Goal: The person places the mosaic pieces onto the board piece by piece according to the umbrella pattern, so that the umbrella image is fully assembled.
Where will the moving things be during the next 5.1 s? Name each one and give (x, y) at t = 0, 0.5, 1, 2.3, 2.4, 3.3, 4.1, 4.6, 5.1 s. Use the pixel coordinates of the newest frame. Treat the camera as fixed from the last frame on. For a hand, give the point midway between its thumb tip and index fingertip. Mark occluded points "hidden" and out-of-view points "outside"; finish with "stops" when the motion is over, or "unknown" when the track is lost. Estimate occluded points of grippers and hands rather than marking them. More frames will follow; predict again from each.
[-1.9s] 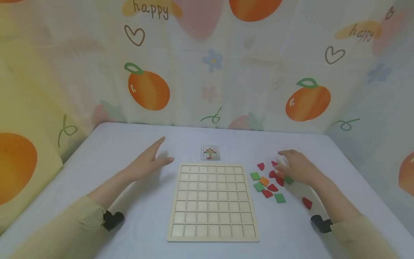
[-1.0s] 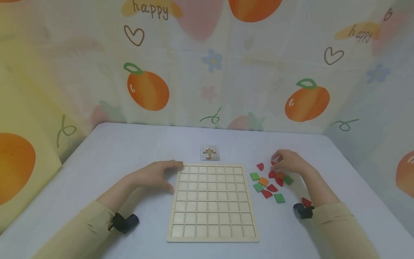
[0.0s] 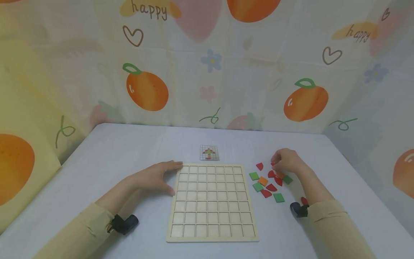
red triangle tile: (273, 163) (273, 163) (272, 163) (219, 162) (215, 164) (212, 179) stops
right hand: (267, 165) (266, 165) (265, 164) (215, 159) (212, 162) (207, 175) (207, 175) (214, 167) (233, 159)

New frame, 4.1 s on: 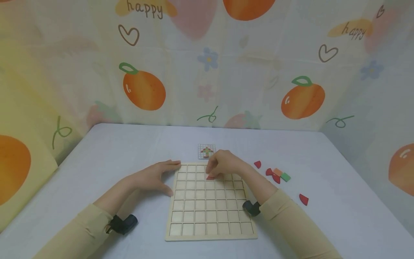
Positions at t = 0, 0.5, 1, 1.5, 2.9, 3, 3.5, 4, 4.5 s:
red quarter-circle tile: (257, 165) (257, 165) (257, 165) (257, 165) (257, 164) (257, 164) (256, 163) (255, 162) (238, 164)
right hand: (205, 174) (213, 166) (231, 157) (254, 156) (254, 163) (254, 164) (252, 162) (251, 160) (234, 162)

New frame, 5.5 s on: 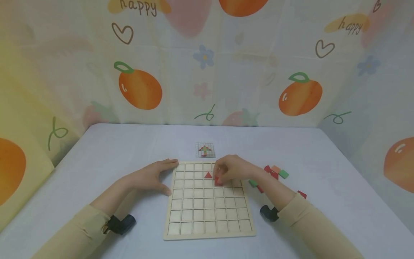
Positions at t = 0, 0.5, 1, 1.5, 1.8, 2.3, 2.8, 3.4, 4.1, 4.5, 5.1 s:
red quarter-circle tile: (267, 169) (267, 169) (267, 169) (267, 169) (267, 169) (267, 169) (267, 169) (267, 169) (265, 164) (262, 159) (251, 162)
right hand: (212, 179) (212, 181) (211, 182) (215, 176) (225, 168) (249, 162) (259, 166) (260, 170) (258, 167) (255, 162) (244, 161)

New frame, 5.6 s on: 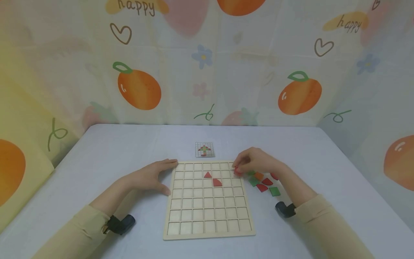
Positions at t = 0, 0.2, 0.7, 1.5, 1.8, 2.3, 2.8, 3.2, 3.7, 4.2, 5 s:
red quarter-circle tile: (238, 173) (233, 178) (229, 190) stops
right hand: (231, 169) (226, 175) (223, 187) (222, 190) (221, 189) (223, 185) (244, 170) (262, 165) (276, 170) (279, 173) (277, 167)

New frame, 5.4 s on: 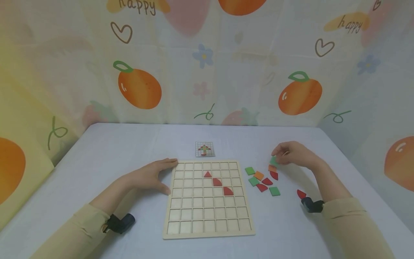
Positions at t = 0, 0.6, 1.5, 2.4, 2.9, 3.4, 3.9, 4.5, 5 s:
green square tile: (274, 161) (248, 161) (213, 168) (208, 180) stops
right hand: (270, 158) (245, 158) (209, 166) (204, 176) (204, 178) (204, 178) (222, 165) (247, 173) (248, 178)

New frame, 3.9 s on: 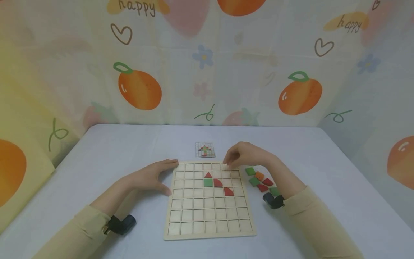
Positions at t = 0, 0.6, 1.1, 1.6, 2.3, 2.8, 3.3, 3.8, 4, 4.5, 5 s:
green square tile: (254, 181) (254, 181) (254, 181) (253, 181) (253, 180) (247, 176) (231, 174) (221, 183) (219, 186) (218, 190) (219, 191)
right hand: (223, 166) (247, 173) (249, 178) (249, 181) (250, 180) (243, 173) (227, 172) (217, 180) (215, 183) (215, 187) (214, 187)

